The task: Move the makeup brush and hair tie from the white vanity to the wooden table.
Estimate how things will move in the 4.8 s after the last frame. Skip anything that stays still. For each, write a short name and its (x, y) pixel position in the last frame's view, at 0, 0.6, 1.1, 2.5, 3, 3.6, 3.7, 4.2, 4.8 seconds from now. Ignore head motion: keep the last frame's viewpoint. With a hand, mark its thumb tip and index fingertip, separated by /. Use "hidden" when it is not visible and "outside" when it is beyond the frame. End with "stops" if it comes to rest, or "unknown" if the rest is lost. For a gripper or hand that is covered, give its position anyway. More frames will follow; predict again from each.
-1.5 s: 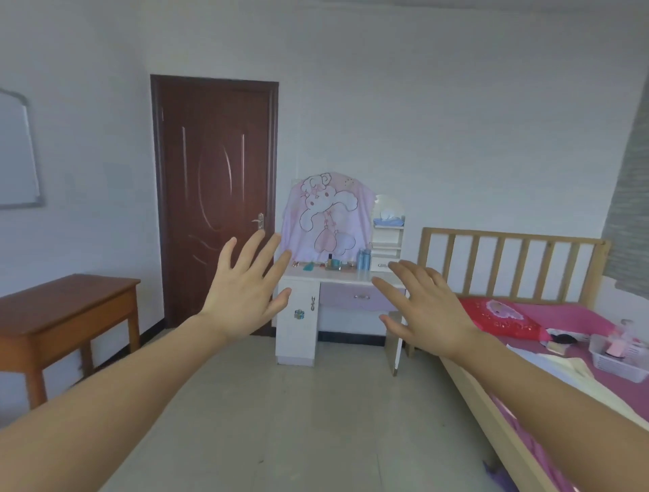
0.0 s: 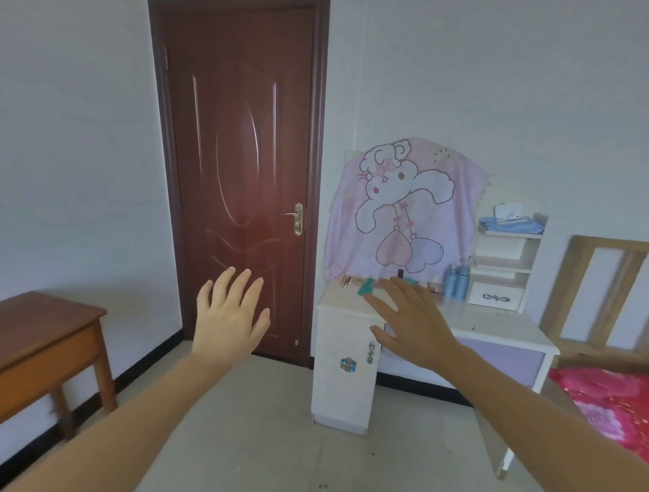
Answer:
gold and brown makeup brushes: (345, 281) (345, 281) (345, 281) (345, 281) (345, 281) (346, 278) (346, 278) (343, 275) (331, 267)
left hand: (264, 308)/(252, 293) (307, 253)/(299, 242) (311, 245)/(304, 241) (341, 281)/(339, 277) (340, 284)/(339, 283) (349, 282)/(340, 278) (347, 283)/(342, 280) (344, 281)/(340, 273) (334, 271)/(331, 265)
right hand: (373, 323)/(370, 295) (364, 270)/(365, 262) (356, 253)/(360, 249) (350, 287)/(351, 284) (350, 277)/(358, 280) (359, 277)/(361, 281) (360, 277)/(362, 280) (360, 276)/(362, 279) (349, 275)/(352, 277)

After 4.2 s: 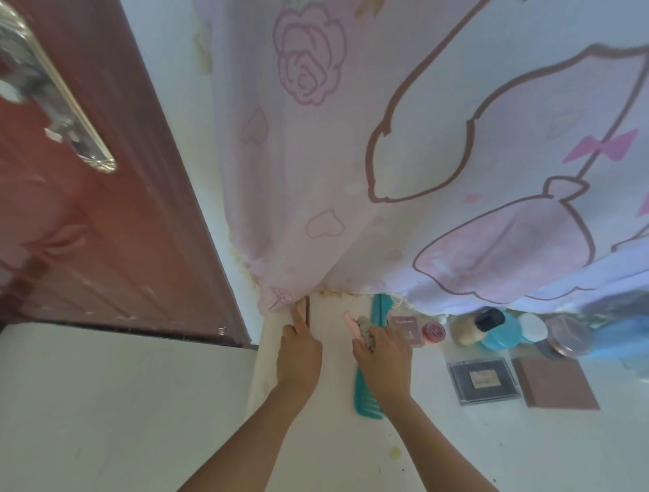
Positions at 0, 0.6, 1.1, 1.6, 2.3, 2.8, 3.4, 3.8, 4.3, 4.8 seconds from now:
gold and brown makeup brushes: (303, 310) (261, 341) outside hidden hidden hidden hidden hidden hidden hidden
pale scrunchie hair tie and pink tube: (361, 330) (324, 343) outside hidden hidden hidden hidden hidden hidden hidden
left hand: (309, 338)/(295, 299) (274, 365)/(258, 331) outside unknown
right hand: (360, 333)/(368, 338) (327, 353)/(335, 347) outside unknown

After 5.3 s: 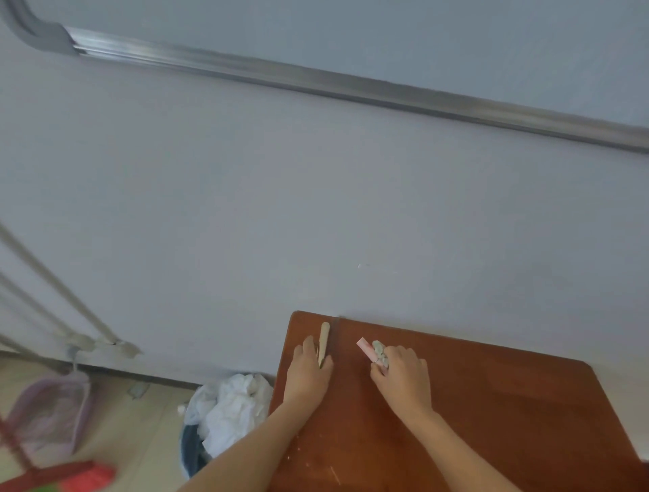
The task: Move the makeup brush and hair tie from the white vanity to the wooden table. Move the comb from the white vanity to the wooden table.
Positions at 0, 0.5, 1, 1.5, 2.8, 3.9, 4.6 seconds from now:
pale scrunchie hair tie and pink tube: (376, 354) (375, 345) (336, 330) (345, 329) (345, 330) (333, 347) hidden
left hand: (326, 350)/(314, 333) (314, 342)/(309, 339) (311, 341)/(308, 336) (298, 350)/(301, 350) (288, 357)/(297, 343) (340, 430)/(356, 391) unknown
right hand: (377, 389)/(385, 378) (369, 347)/(376, 353) (336, 341)/(337, 342) (347, 332)/(353, 345) (340, 375)/(338, 359) outside unknown

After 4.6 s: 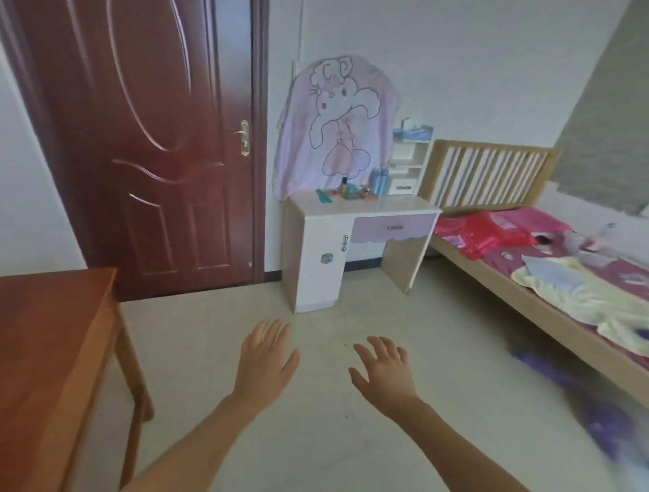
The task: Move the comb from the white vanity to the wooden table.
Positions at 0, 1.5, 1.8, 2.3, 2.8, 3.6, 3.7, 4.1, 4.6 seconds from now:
left hand: (293, 335)/(286, 331) (407, 223)/(398, 224) (386, 215)/(376, 217) (349, 195)/(339, 200) (340, 195)/(333, 198) (319, 200)/(317, 203) (317, 198)/(316, 204) (316, 201)/(313, 204) (328, 195)/(319, 191)
right hand: (354, 374)/(361, 369) (446, 239)/(441, 238) (420, 221)/(416, 224) (384, 203)/(382, 203) (367, 195)/(364, 193) (331, 193)/(330, 195) (327, 194)/(327, 195) (327, 198)/(325, 194) (336, 192)/(334, 188)

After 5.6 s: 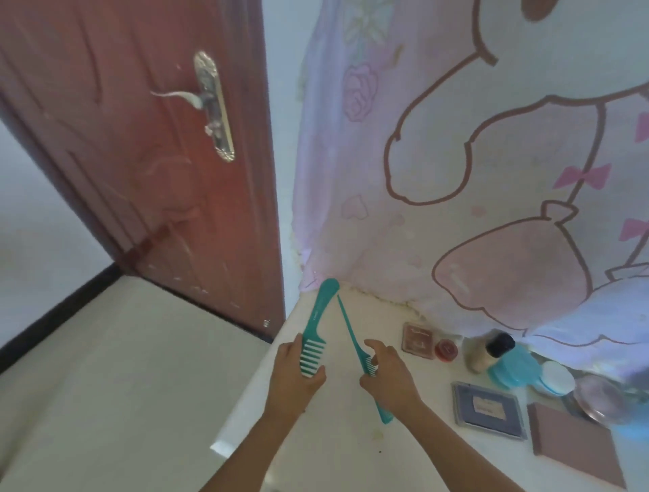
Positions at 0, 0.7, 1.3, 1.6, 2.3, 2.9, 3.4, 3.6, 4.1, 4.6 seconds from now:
teal wide-tooth comb: (316, 330) outside hidden hidden hidden hidden hidden hidden hidden hidden
teal rat-tail comb: (363, 358) outside hidden hidden hidden hidden hidden hidden outside hidden
left hand: (320, 365)/(305, 333) outside unknown
right hand: (361, 374)/(362, 338) outside unknown

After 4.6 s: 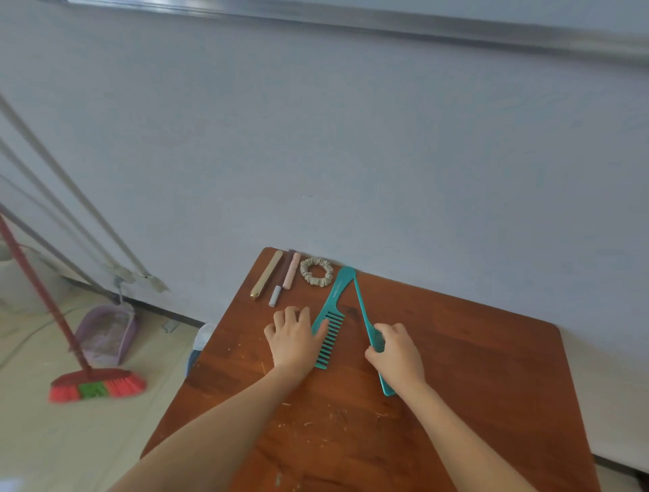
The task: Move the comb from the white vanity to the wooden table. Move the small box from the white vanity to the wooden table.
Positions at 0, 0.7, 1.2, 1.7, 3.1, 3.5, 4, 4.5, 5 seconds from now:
teal wide-tooth comb: (332, 318) (287, 309) (287, 309) (287, 309) hidden hidden hidden hidden hidden
teal rat-tail comb: (373, 335) (309, 308) (281, 317) (281, 317) hidden hidden hidden hidden hidden
left hand: (325, 316)/(307, 300) (275, 352)/(274, 348) (277, 344)/(279, 323) (316, 372)/(337, 335) unknown
right hand: (367, 339)/(375, 315) (331, 317)/(341, 313) (349, 345)/(374, 325) (395, 477)/(448, 457) unknown

